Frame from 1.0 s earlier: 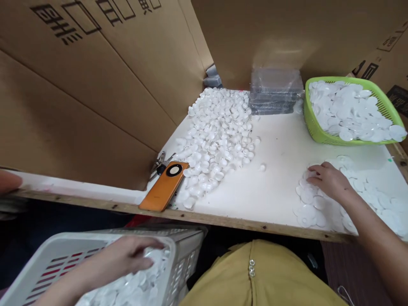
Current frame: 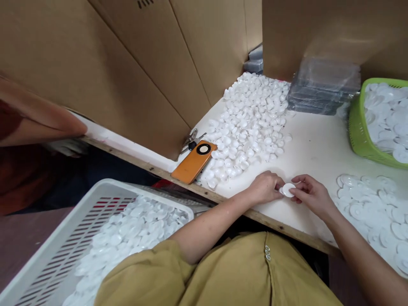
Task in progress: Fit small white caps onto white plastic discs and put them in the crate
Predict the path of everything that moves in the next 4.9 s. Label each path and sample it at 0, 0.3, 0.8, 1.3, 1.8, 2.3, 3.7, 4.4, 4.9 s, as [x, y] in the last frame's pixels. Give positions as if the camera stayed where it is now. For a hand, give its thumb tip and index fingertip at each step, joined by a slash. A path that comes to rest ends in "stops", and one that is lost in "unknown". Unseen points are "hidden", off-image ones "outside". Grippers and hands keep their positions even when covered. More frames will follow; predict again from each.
white plastic disc: [289, 190] [284, 191] [282, 192] [281, 190] [159, 222] hidden hidden hidden hidden
white plastic disc: hidden hidden hidden hidden [347, 180] [327, 183] [281, 197] [280, 196] hidden
left hand: [283, 197]/[283, 191] [287, 195]/[283, 192] [282, 200]/[282, 193] [284, 195]/[282, 188] [157, 225]/[165, 220] [267, 162]/[270, 155] [284, 202]/[281, 196] [283, 204]/[282, 195] [138, 225]/[141, 216]
right hand: [291, 189]/[293, 185] [282, 188]/[287, 188] [282, 190]/[286, 190] [280, 190]/[285, 187] [346, 179]/[351, 179] [328, 182]/[328, 182] [278, 195]/[286, 196] [279, 196]/[284, 193] [323, 180]/[329, 181]

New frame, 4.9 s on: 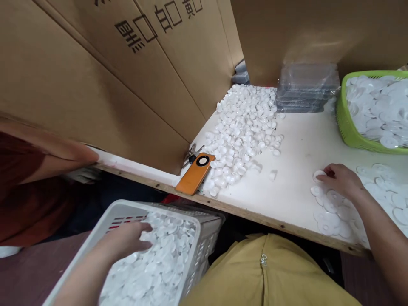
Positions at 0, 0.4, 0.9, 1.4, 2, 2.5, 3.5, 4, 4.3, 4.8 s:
white plastic disc: [319, 176] [314, 180] [305, 188] [293, 187] [291, 189] [279, 191] hidden hidden hidden hidden
small white cap: [273, 175] [275, 181] [278, 188] [278, 189] [278, 189] hidden hidden hidden hidden hidden
white plastic disc: hidden hidden hidden hidden [315, 178] [315, 178] [317, 178] [320, 174] [309, 179] [278, 190]
left hand: [150, 239]/[152, 231] [272, 182]/[276, 174] [278, 196]/[278, 186] [268, 189]/[268, 188] [281, 196]/[280, 188] [283, 199]/[279, 191] [161, 241]/[166, 233] [260, 174]/[256, 170] [270, 185]/[272, 179] [280, 195]/[277, 190]
right hand: [319, 175]/[326, 175] [313, 178]/[318, 180] [304, 185]/[305, 183] [292, 185]/[295, 186] [290, 187]/[294, 188] [278, 189]/[284, 189] [309, 181]/[313, 172] [318, 177]/[315, 175] [306, 181]/[305, 180] [278, 187]/[282, 187]

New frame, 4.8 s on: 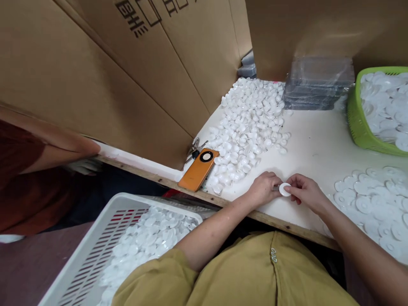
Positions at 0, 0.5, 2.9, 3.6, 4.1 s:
white plastic disc: hidden hidden hidden [303, 179] [297, 188]
left hand: [286, 194]/[283, 189] [285, 194]/[282, 189] [221, 171]/[220, 169] [280, 178]/[281, 178] [285, 193]/[285, 184]

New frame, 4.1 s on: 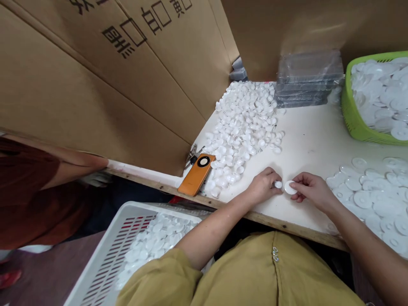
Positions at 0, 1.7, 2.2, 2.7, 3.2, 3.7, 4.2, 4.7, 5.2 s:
white plastic disc: hidden hidden [312, 168] [294, 177] [278, 183] [277, 183] [227, 203] hidden hidden
white plastic disc: hidden hidden hidden hidden hidden hidden hidden [335, 168] [290, 177]
left hand: [281, 192]/[281, 183] [159, 234]/[163, 224] [273, 155]/[279, 153] [277, 188]/[276, 180] [278, 188]/[275, 183] [277, 187]/[274, 181] [227, 209]/[225, 204] [219, 177]/[215, 180] [242, 173]/[239, 169]
right hand: [287, 183]/[292, 184] [352, 163]/[355, 161] [313, 169]/[311, 169] [294, 175]/[296, 176] [276, 181]/[281, 181] [276, 181]/[281, 180] [320, 166]/[324, 167] [336, 169]/[344, 166] [289, 178]/[290, 180]

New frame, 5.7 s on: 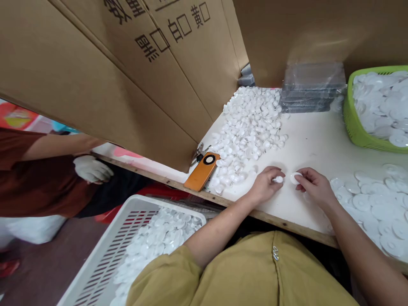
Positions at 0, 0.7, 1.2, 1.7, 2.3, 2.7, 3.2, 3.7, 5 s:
white plastic disc: [296, 178] [278, 188] [277, 190] [277, 190] [276, 187] [178, 224] hidden hidden hidden
white plastic disc: hidden hidden hidden hidden hidden [332, 184] [323, 184] [287, 181] [278, 187]
left hand: [281, 184]/[285, 177] [282, 193]/[279, 188] [275, 199]/[276, 190] [278, 195]/[275, 191] [278, 195]/[275, 188] [178, 228]/[175, 225] [254, 174]/[249, 171] [284, 191]/[282, 183] [281, 191]/[276, 186]
right hand: [295, 176]/[296, 177] [275, 186]/[281, 186] [273, 188]/[280, 188] [274, 188]/[281, 188] [274, 189]/[279, 185] [328, 184]/[331, 180] [321, 182]/[325, 181] [284, 179]/[289, 178] [275, 185]/[283, 186]

